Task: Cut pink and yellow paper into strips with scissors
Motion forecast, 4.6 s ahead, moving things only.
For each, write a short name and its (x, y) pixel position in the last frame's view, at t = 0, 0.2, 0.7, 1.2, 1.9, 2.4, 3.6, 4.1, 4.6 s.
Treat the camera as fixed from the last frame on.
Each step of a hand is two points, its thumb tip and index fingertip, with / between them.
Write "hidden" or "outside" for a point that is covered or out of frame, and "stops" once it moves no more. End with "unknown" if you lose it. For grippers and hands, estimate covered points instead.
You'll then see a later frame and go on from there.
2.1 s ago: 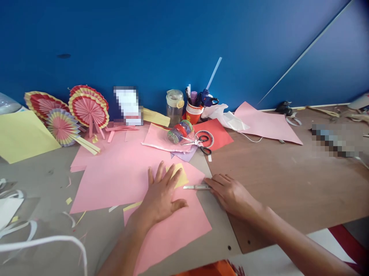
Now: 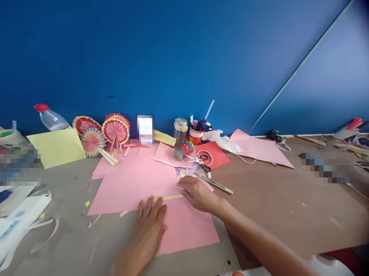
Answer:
pink sheet with yellow edge strip: (182, 225) (181, 221) (177, 214) (181, 212) (179, 213) (182, 214) (181, 218) (181, 212) (178, 212)
creased folded yellow paper: (164, 138) (164, 138) (164, 138) (160, 137) (182, 173) (185, 243) (197, 192) (186, 192) (171, 189)
left hand: (160, 222)/(167, 208) (161, 217)/(168, 203) (157, 209)/(164, 197) (160, 204)/(164, 192) (162, 204)/(163, 196) (160, 209)/(162, 212) (173, 225)/(172, 202) (171, 211)/(171, 196) (158, 192)/(155, 182)
right hand: (183, 193)/(178, 193) (174, 190)/(171, 191) (166, 180)/(161, 179) (164, 139)/(161, 135) (185, 173)/(181, 177) (200, 235)/(187, 236) (203, 191)/(201, 193) (194, 189)/(190, 192) (185, 188)/(176, 180)

